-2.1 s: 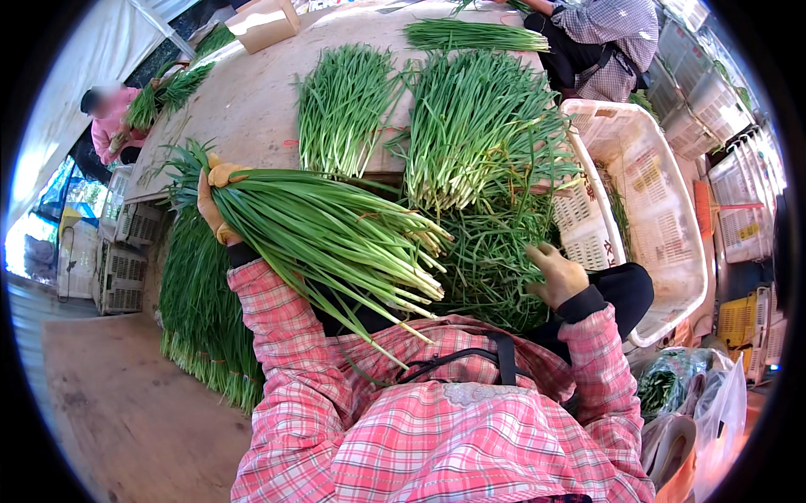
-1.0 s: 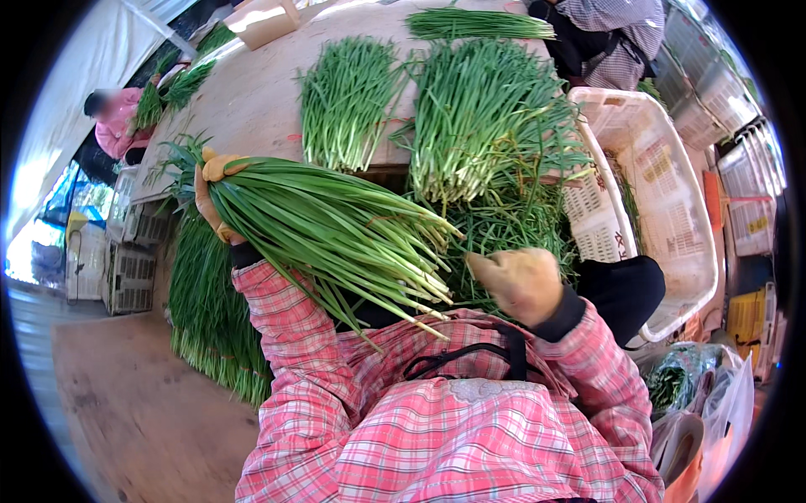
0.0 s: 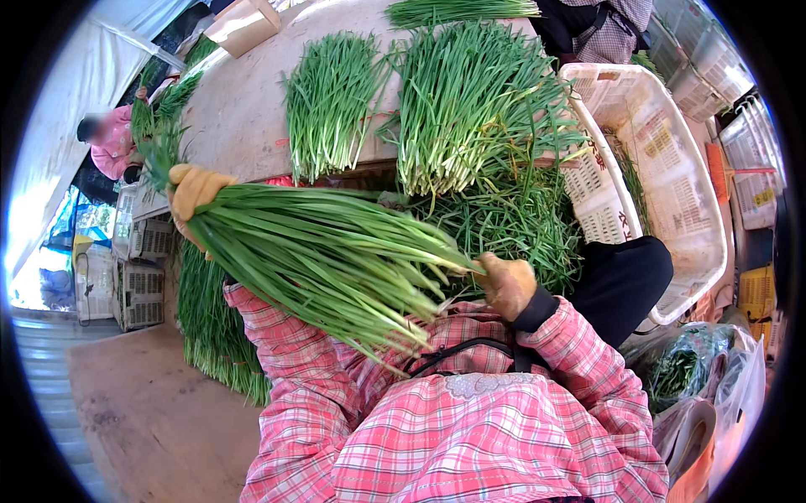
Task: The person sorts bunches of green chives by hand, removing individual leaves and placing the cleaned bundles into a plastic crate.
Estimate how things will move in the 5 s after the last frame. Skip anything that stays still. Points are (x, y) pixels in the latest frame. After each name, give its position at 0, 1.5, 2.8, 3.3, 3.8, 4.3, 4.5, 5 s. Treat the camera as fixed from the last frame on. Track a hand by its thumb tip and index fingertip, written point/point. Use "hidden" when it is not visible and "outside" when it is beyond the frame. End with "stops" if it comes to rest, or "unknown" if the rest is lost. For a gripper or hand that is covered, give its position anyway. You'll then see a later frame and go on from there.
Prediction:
bunch of green chives: (315, 249) (295, 264) (333, 237) (319, 247) (322, 243) (327, 240) (321, 253) (329, 257)
left hand: (171, 190)/(172, 201) (155, 195)/(158, 198) (219, 195)/(223, 206) (206, 203)/(207, 219) (209, 203)/(207, 220) (211, 207)/(215, 218) (209, 208)/(210, 217) (221, 219)/(233, 228)
right hand: (479, 272)/(487, 269) (489, 242)/(488, 228) (436, 251)/(433, 236) (443, 246)/(438, 244) (419, 243)/(422, 244) (412, 243)/(415, 227) (429, 245)/(428, 240) (514, 281)/(520, 260)

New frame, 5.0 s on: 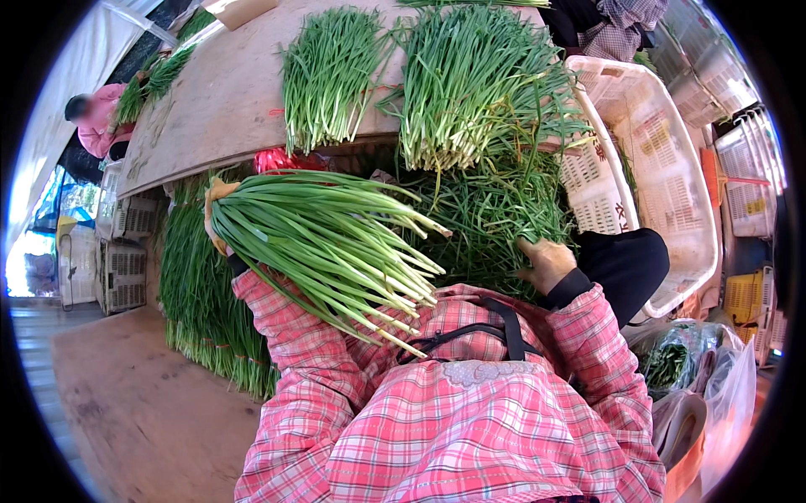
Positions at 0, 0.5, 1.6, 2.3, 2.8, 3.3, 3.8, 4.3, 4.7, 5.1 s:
bunch of green chives: (320, 234) (315, 260) (318, 206) (308, 191) (298, 165) (295, 165) (305, 171) (300, 175) (304, 184) (292, 204)
left hand: (206, 192)/(219, 200) (224, 211)/(244, 205) (206, 168)/(226, 163) (200, 148)/(205, 156) (184, 132)/(196, 129) (202, 117)/(208, 122) (231, 90)/(246, 94) (214, 119)/(227, 119) (208, 142)/(223, 135) (196, 186)/(211, 176)
right hand: (512, 264)/(517, 244) (444, 251)/(452, 251) (437, 271)/(430, 262) (481, 242)/(489, 244) (412, 231)/(415, 224) (424, 238)/(438, 211) (428, 209)/(425, 201) (453, 251)/(457, 241) (423, 203)/(418, 203) (411, 247)/(390, 232)

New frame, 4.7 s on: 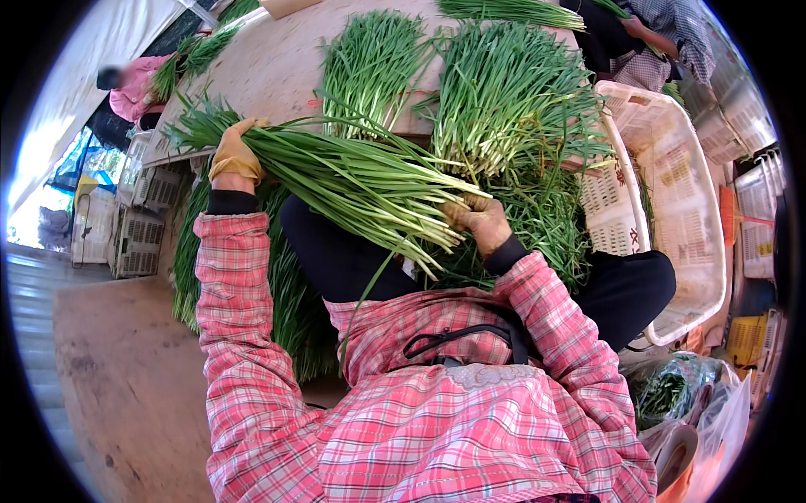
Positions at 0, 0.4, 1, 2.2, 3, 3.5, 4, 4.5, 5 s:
bunch of green chives: (335, 174) (321, 192) (313, 198) (322, 215) (319, 221) (318, 228) (320, 220) (329, 238) (324, 231)
left hand: (248, 121)/(262, 117) (230, 161)/(245, 154) (212, 186)/(222, 175) (222, 220)/(236, 211) (232, 244)/(235, 236) (229, 248)/(235, 241) stops
right hand: (447, 205)/(442, 205) (432, 245)/(413, 227) (421, 222)/(434, 223) (515, 260)/(519, 260) (469, 243)/(473, 230) (466, 194)/(471, 194) (415, 231)/(421, 212) (434, 241)/(440, 217) (387, 218)/(395, 205)

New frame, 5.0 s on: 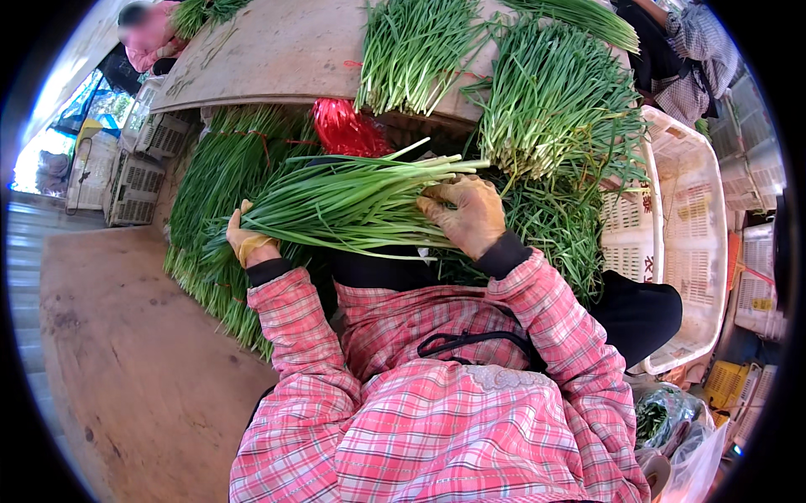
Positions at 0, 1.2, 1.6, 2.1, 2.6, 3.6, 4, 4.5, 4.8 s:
bunch of green chives: (340, 202) (338, 206) (345, 215) (345, 209) (354, 222) (352, 249) (354, 255) (346, 257) (348, 259)
left hand: (234, 210)/(244, 201) (238, 207)/(248, 201) (241, 209)/(252, 202) (237, 211)/(248, 202) (252, 208)/(262, 199) (253, 211)/(255, 226) (246, 211)/(252, 207) (239, 201)/(247, 186) (241, 206)/(250, 190)
right hand: (422, 203)/(431, 190) (440, 221)/(449, 216) (492, 236)/(494, 235) (455, 242)/(467, 235) (520, 272)/(520, 257) (470, 246)/(470, 213) (468, 273)/(469, 273) (443, 249)/(439, 236) (492, 261)/(491, 256)

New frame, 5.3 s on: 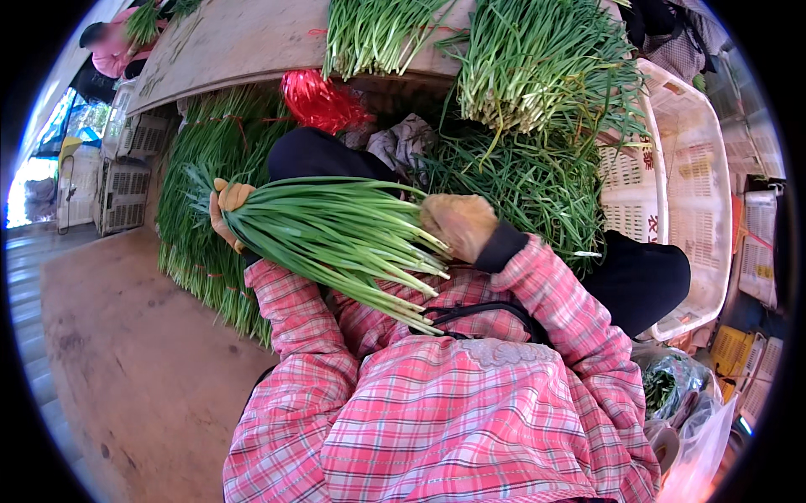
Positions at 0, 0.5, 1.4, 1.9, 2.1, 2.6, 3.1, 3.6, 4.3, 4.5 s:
bunch of green chives: (327, 236) (325, 231) (325, 238) (328, 240) (324, 238) (323, 245) (289, 208) (351, 56) (604, 91) (634, 112)
left hand: (213, 195)/(218, 184) (210, 193)/(214, 190) (208, 210)/(211, 194) (208, 206)/(210, 191) (209, 206)/(211, 193) (197, 205)/(201, 195) (125, 143)/(134, 146) outside outside outside
right hand: (430, 223)/(435, 217) (432, 257)/(425, 247) (469, 220)/(467, 216) (430, 209)/(431, 206) (450, 206)/(453, 194) (427, 223)/(432, 218) (516, 233)/(522, 215) (473, 272)/(418, 75) (606, 174)/(542, 77) (633, 170)/(586, 82)

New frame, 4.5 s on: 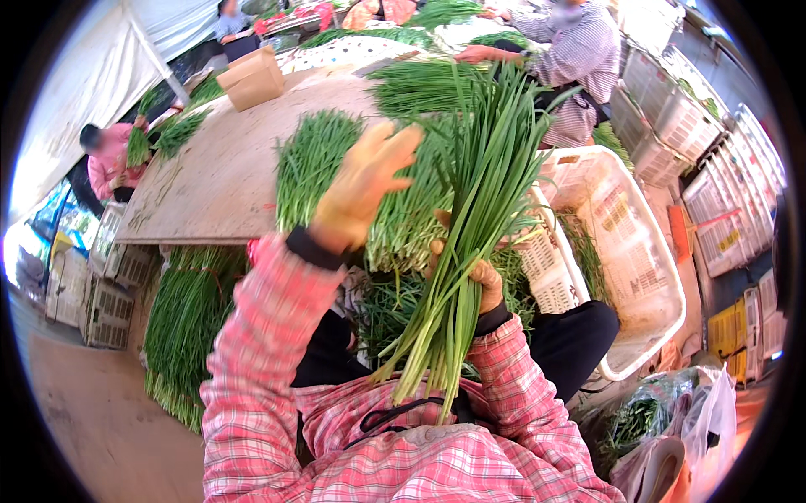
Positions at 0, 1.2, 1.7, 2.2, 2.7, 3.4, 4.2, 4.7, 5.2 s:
bunch of green chives: (476, 226) (500, 244) (508, 232) (433, 216) (399, 239) (388, 234) (367, 294) (350, 326) (357, 340)
left hand: (413, 140)/(417, 136) (429, 310)/(432, 306) (459, 349)/(435, 278) (404, 348)/(412, 306) (383, 364)/(401, 328) (331, 328)/(331, 305) (259, 314)/(274, 288) (257, 321)/(283, 308) (270, 325)/(307, 316)
right hand: (476, 271)/(443, 218) (499, 264)/(487, 224) (476, 266)/(481, 246) (449, 273)/(459, 241) (406, 281)/(413, 255) (551, 245)/(542, 244) (478, 325)/(479, 324) (426, 324)/(415, 312) (383, 372)/(377, 365)

